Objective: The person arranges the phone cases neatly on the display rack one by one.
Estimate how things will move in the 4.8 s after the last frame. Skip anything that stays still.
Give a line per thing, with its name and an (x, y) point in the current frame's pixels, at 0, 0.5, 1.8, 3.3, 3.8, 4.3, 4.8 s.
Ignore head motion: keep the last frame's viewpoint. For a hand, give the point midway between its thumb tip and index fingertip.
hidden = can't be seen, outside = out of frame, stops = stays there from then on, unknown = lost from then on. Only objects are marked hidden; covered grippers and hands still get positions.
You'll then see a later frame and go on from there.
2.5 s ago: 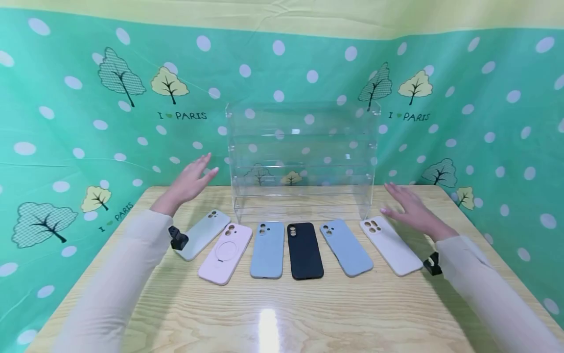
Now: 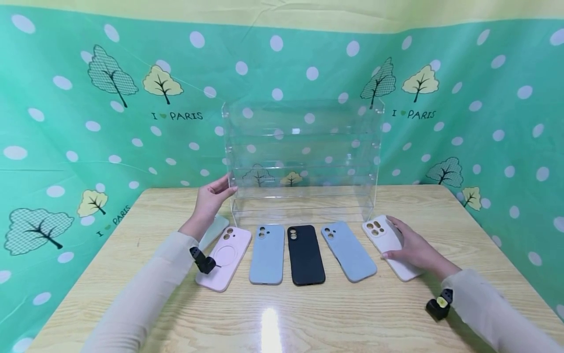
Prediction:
cream phone case with large camera cutouts: (392, 247) (400, 246) (403, 145) (319, 55) (302, 59) (285, 77) (275, 92)
right hand: (383, 236) (400, 225) (417, 124) (340, 52) (321, 56) (299, 64) (286, 75)

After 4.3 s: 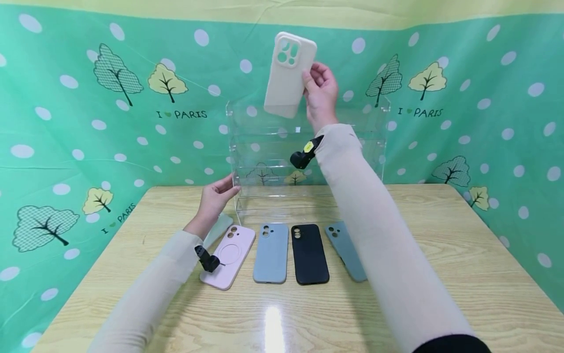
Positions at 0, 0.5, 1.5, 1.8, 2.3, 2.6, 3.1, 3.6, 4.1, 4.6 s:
cream phone case with large camera cutouts: (290, 76) (279, 90) stops
right hand: (303, 62) (291, 73) (296, 75) (297, 75) (321, 94) (342, 136) (346, 209) (351, 231) (347, 238) (345, 239)

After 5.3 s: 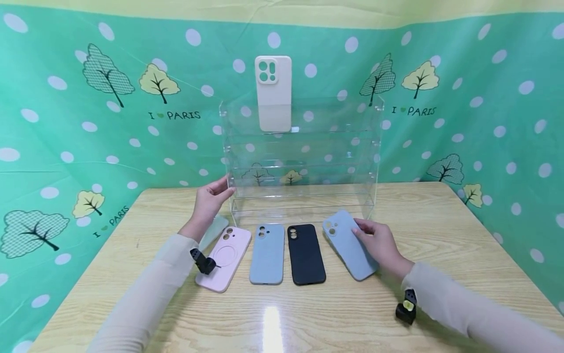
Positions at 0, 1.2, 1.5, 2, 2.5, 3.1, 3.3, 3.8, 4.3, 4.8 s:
light blue phone case: (352, 245) (356, 142) (356, 106) (365, 66) (360, 55) (346, 66) (342, 77) (339, 90) (344, 94) (344, 94)
right hand: (353, 225) (368, 123) (369, 85) (382, 46) (377, 41) (361, 49) (357, 59) (353, 72) (359, 76) (372, 67)

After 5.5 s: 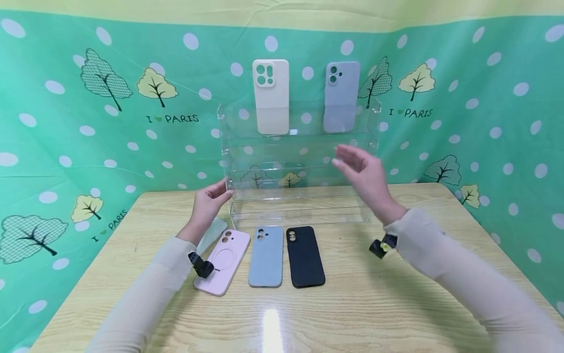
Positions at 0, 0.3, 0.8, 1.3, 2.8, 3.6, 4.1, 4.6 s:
black phone case: (305, 257) (305, 257) (305, 257) (305, 256) (308, 254) (305, 232) (292, 182) (283, 139)
right hand: (334, 152) (318, 195) (307, 237) (303, 238) (309, 231) (305, 207) (298, 159) (291, 115)

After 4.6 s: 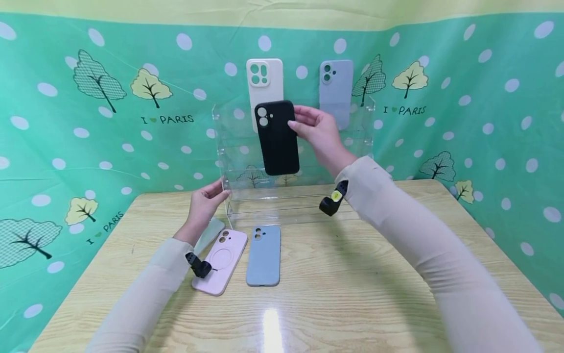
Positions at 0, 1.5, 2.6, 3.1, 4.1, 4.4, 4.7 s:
black phone case: (278, 137) (266, 121) (263, 136) stops
right hand: (286, 114) (276, 102) (270, 116) (273, 118) (282, 121) (296, 136) (323, 156)

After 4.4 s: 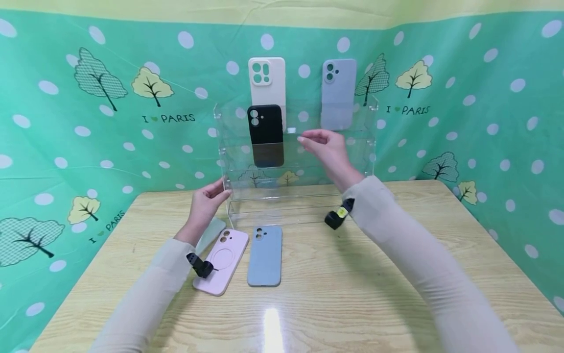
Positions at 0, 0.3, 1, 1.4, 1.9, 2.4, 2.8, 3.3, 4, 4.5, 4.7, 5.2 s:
pale white phone case: (208, 236) (208, 236) (208, 236) (208, 236) (208, 236) (202, 240) (203, 239) (201, 239) (193, 240) (204, 212) (228, 205) (270, 177)
left hand: (223, 184) (224, 184) (204, 214) (191, 222) (192, 229) (196, 231) (199, 232) (197, 227) (186, 221) (187, 193) (200, 188) (245, 158)
right hand: (298, 136) (325, 157) (372, 194) (371, 199) stops

